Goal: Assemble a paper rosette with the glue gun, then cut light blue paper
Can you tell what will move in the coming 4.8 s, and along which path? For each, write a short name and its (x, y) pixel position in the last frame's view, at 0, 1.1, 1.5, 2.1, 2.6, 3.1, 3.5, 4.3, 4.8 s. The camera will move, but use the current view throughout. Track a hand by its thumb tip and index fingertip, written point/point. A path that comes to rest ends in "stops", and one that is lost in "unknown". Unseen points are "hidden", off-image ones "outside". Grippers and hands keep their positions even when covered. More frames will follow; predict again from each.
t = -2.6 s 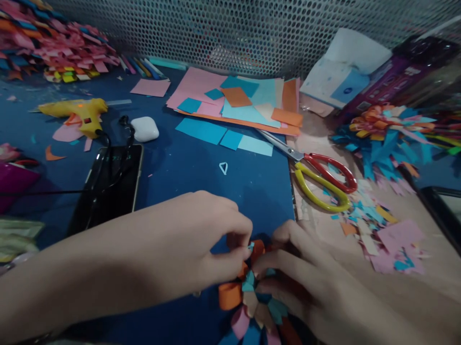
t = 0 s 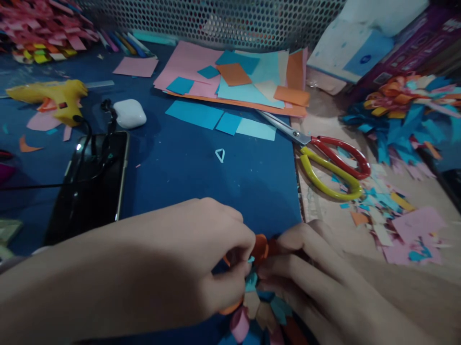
multicolored paper rosette: (264, 291) (264, 293) (277, 315) (279, 328) stops
small light blue paper triangle: hidden (243, 243) (249, 226) (257, 226) (253, 208) (252, 189) (250, 171) (243, 160) (243, 161)
right hand: (276, 268)/(262, 278) (274, 268)/(259, 275) (289, 262)/(277, 264) (255, 218)/(238, 209) (255, 197)/(259, 201) (262, 223)/(247, 212) (278, 187)/(276, 194) (298, 180)/(310, 184) (303, 164)/(311, 174)

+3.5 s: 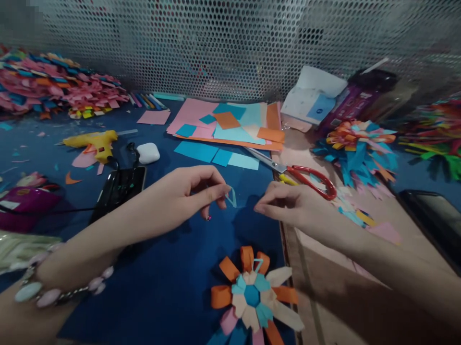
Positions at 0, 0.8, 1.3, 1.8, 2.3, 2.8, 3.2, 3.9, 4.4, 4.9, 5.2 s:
left hand: (233, 189)/(226, 199) (226, 181)/(220, 191) (227, 182)/(221, 193) (230, 184)/(224, 195) (227, 187)/(221, 197) (227, 185)/(221, 195) (230, 191)/(222, 200) (230, 191)/(223, 201) (234, 197)/(224, 207) (232, 193)/(225, 203) (231, 188)/(224, 199)
right hand: (255, 208)/(256, 213) (260, 202)/(268, 205) (262, 192)/(269, 198) (241, 208)/(239, 210) (259, 191)/(254, 200) (248, 221)/(240, 224) (253, 253)/(231, 249) (238, 265)/(238, 260) (246, 248)/(234, 247) (257, 218)/(240, 221) (293, 215)/(253, 216)

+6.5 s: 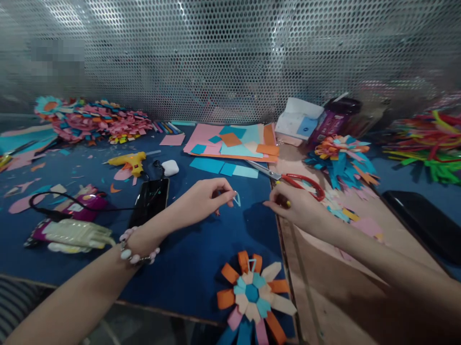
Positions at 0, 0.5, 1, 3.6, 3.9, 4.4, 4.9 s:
small light blue paper triangle: (237, 199) (236, 198) (236, 195) (84, 88) (163, 126) (200, 158) (208, 164)
yellow hot glue gun: (132, 161) (132, 161) (132, 161) (142, 127) (243, 152) (265, 169) (263, 173)
left hand: (237, 193)/(232, 201) (237, 192)/(233, 200) (236, 188)/(231, 197) (69, 92)/(84, 117) (159, 127)/(162, 137) (198, 155)/(198, 162) (206, 160)/(202, 170)
right hand: (264, 202)/(271, 202) (273, 196)/(264, 192) (247, 255)/(238, 241) (146, 141)/(151, 145) (229, 167)/(230, 164) (249, 178)/(252, 186) (249, 179)/(253, 192)

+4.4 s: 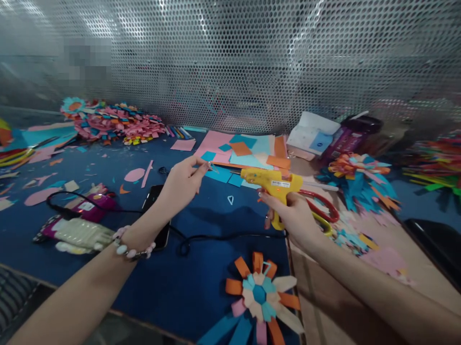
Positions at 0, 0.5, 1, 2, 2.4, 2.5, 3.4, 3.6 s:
small light blue paper triangle: (212, 168) (219, 175) (223, 179) (224, 181) (223, 176) (222, 177) (222, 179) (224, 186)
left hand: (210, 165)/(209, 172) (217, 171)/(212, 180) (221, 175)/(216, 184) (222, 177)/(218, 186) (219, 171)/(216, 182) (218, 171)/(215, 181) (219, 173)/(216, 183) (223, 179)/(219, 188)
right hand: (261, 193)/(262, 201) (261, 194)/(263, 207) (258, 201)/(267, 212) (260, 203)/(269, 214) (260, 204)/(268, 214) (260, 204)/(268, 215) (257, 201)/(264, 213) (273, 192)/(269, 195)

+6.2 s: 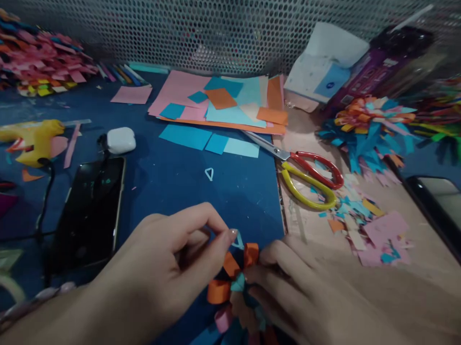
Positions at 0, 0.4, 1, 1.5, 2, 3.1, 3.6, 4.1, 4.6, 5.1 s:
multicolored paper rosette: (252, 291) (251, 294) (253, 302) (252, 301) (252, 300) (253, 304) (251, 302) (250, 299) (249, 297) (249, 295)
small light blue paper triangle: (237, 241) (239, 255) (240, 265) hidden hidden hidden hidden (240, 259) stops
left hand: (231, 236)/(223, 253) (238, 245)/(225, 268) (237, 258)/(231, 280) (231, 262)/(230, 279) (232, 262)/(230, 275) (234, 271)/(228, 287) (237, 271)/(228, 288) (239, 259)/(239, 268) (239, 260)/(241, 275) (240, 260)/(236, 269)
right hand: (258, 285)/(255, 286) (258, 279)/(255, 285) (263, 288)/(252, 288) (264, 291)/(251, 289) (264, 292)/(255, 291) (264, 293)/(255, 291) (262, 291)/(257, 292) (262, 291)/(251, 287) (259, 284)/(250, 285) (258, 284)/(250, 284)

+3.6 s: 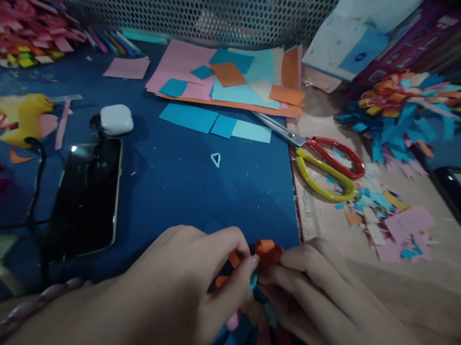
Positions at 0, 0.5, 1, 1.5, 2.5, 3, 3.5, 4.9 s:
multicolored paper rosette: (262, 295) (260, 292) (259, 288) (258, 286) (260, 286) (253, 252) (253, 248) (251, 245)
small light blue paper triangle: hidden (252, 252) (254, 255) (255, 251) (257, 251) (248, 239) stops
left hand: (248, 265)/(238, 281) (250, 252)/(250, 261) (250, 253)/(252, 268) (251, 253)/(246, 262) (251, 257)/(248, 251) (221, 176)/(208, 173) (243, 214)/(229, 213) (222, 171)/(225, 161)
right hand: (279, 289)/(268, 286) (279, 289)/(262, 280) (272, 279)/(261, 278) (271, 278)/(261, 277) (286, 273)/(273, 284) (265, 243)/(258, 249) (277, 264)/(258, 256) unknown

